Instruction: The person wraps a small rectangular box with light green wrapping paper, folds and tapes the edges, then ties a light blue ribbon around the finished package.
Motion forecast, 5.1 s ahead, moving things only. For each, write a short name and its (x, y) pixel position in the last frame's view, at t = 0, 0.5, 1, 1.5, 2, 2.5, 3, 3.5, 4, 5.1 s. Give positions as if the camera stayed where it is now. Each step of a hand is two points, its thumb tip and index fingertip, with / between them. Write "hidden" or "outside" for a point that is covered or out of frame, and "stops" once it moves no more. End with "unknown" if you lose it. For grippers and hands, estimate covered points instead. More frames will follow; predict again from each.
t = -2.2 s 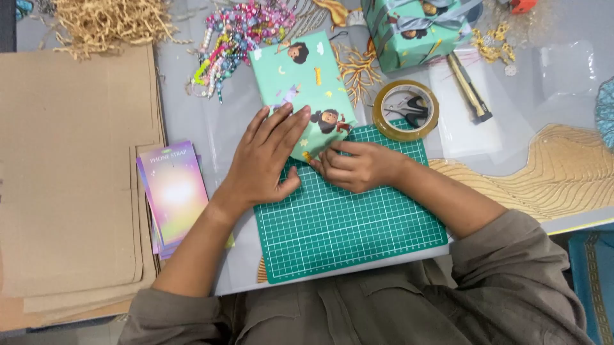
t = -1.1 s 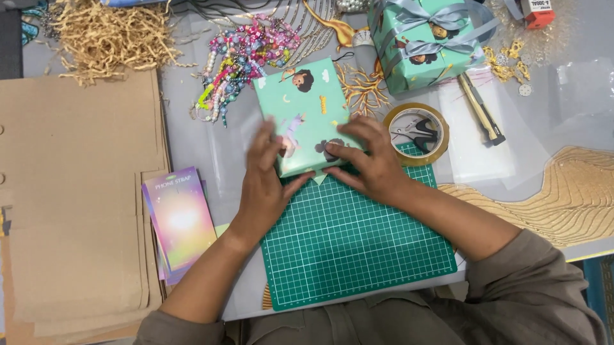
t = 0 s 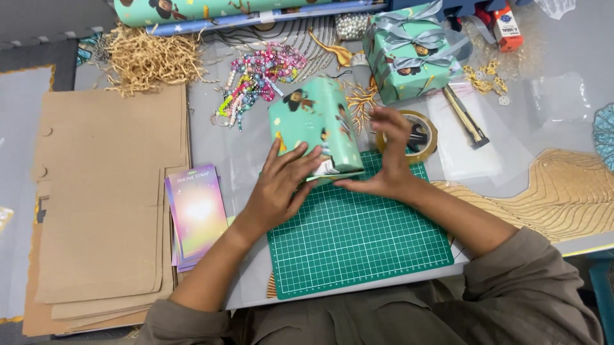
left hand: (321, 181)/(326, 159) (317, 179)/(316, 165) (315, 171)/(316, 171) (325, 184)/(315, 176) (320, 180)/(314, 180) (317, 183)/(310, 183) (320, 185)/(311, 183) (327, 194)/(317, 179) (322, 178)/(314, 177) (326, 184)/(317, 177)
right hand: (332, 181)/(369, 123) (330, 182)/(327, 184) (332, 178)/(330, 177) (332, 173)/(341, 166) (328, 174)/(327, 172) (329, 175)/(324, 176) (334, 183)/(332, 172) (331, 175)/(338, 178) (329, 188)/(335, 191) (324, 179)/(326, 180)

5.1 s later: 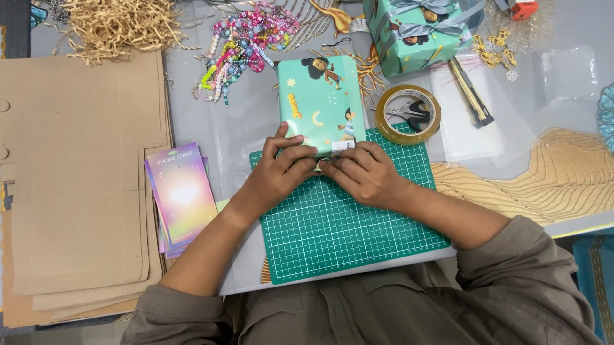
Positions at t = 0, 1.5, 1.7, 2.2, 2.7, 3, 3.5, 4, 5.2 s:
left hand: (323, 168)/(314, 161) (321, 159)/(313, 160) (326, 163)/(315, 158) (324, 161)/(313, 160) (325, 165)/(317, 159) (318, 178)/(313, 163) (319, 158)/(321, 129) (319, 155)/(319, 123) (325, 154)/(324, 130)
right hand: (322, 163)/(324, 165) (332, 165)/(329, 163) (328, 162)/(328, 159) (329, 161)/(330, 158) (327, 165)/(332, 160) (328, 189)/(338, 177) (327, 220)/(334, 211) (342, 239)/(327, 210) (352, 152)/(362, 123)

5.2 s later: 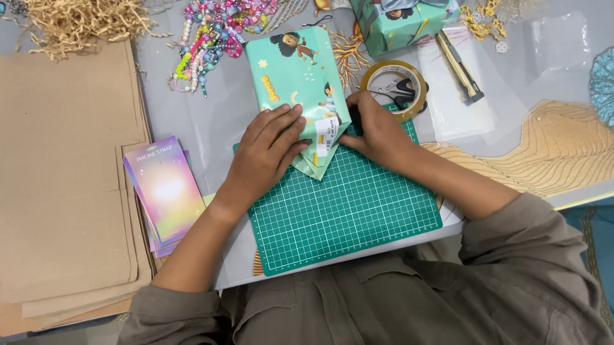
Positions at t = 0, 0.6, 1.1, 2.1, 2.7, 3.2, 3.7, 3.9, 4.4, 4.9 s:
left hand: (309, 144)/(307, 118) (306, 139)/(308, 118) (307, 138)/(307, 119) (306, 139)/(309, 120) (307, 139)/(308, 119) (306, 141)/(309, 121) (301, 138)/(304, 127) (309, 158)/(307, 133) (306, 141)/(306, 130) (302, 142)/(302, 136)
right hand: (339, 139)/(348, 108) (331, 160)/(338, 139) (312, 177)/(310, 177) (305, 182)/(306, 174) (311, 181)/(308, 175) (316, 184)/(310, 182) (315, 144)/(316, 143) (318, 141)/(316, 139) (325, 142)/(327, 140) (327, 144)/(321, 141)

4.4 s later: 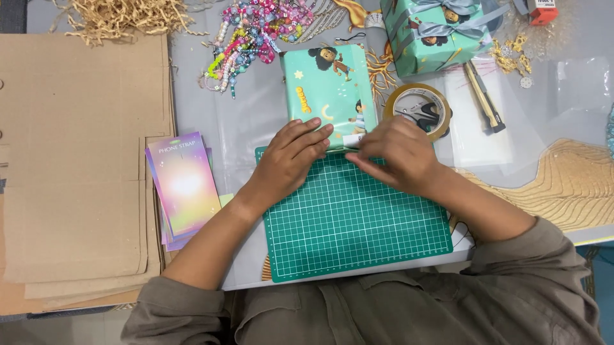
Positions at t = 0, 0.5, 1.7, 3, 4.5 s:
left hand: (329, 152)/(332, 141) (326, 153)/(328, 147) (332, 151)/(328, 154) (336, 151)/(325, 150) (339, 146)/(333, 147)
right hand: (351, 156)/(354, 154) (353, 157)/(347, 154) (344, 151)/(336, 152) (342, 155)/(351, 147) (346, 147)/(351, 132)

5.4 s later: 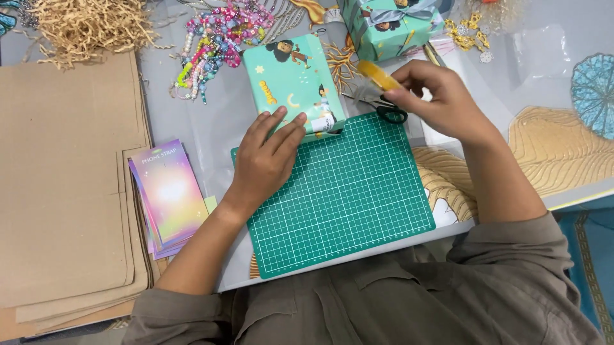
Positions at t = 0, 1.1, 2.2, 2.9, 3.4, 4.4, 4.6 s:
roll of clear yellowish tape: (382, 79) (314, 141) (324, 162) (292, 138) (287, 148) (295, 163) (297, 167)
left hand: (299, 137)/(307, 127) (326, 194)/(312, 156) (291, 190)/(271, 179) (297, 182)/(288, 143) (308, 187)/(293, 146) (302, 153)/(272, 121) (308, 158)/(289, 136)
right hand: (386, 94)/(386, 86) (354, 151)/(336, 149) (344, 155)/(328, 144) (324, 138)/(323, 120) (289, 112)/(289, 109) stops

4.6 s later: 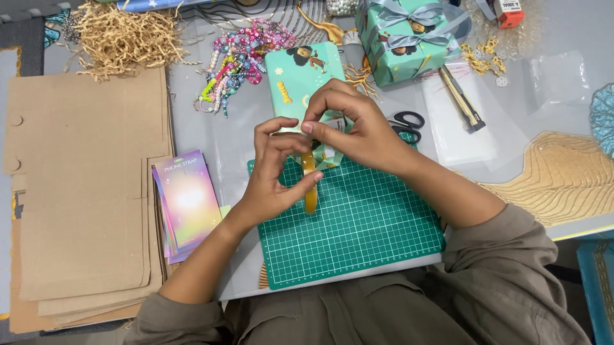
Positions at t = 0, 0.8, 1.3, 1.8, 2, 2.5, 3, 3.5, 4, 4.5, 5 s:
roll of clear yellowish tape: (310, 179) (306, 173) (302, 177) (301, 177) (301, 176) (305, 177) (306, 178) (304, 181) (305, 179) (308, 180) (345, 169)
small black-handled scissors: (400, 126) (395, 123) (421, 109) (369, 144) (357, 133) (340, 144) (340, 143) (420, 109) (414, 106) (427, 112) (427, 112)
left hand: (321, 171)/(303, 150) (314, 165)/(307, 125) (309, 167)/(300, 126) (308, 166)/(298, 125) (310, 166)/(299, 126) (317, 171)/(307, 129) (317, 172)/(307, 130) (315, 174)/(302, 128) (316, 179)/(293, 131) (320, 198)/(274, 163) (297, 215)/(229, 200)
right hand: (304, 127)/(303, 123) (410, 119)/(406, 114) (434, 129)/(426, 100) (390, 156)/(362, 128) (380, 151)/(358, 119) (360, 156)/(337, 132) (363, 158)/(338, 133) (431, 118)/(420, 109) (454, 108)/(446, 110) (316, 162)/(301, 142) (351, 144)/(342, 129)

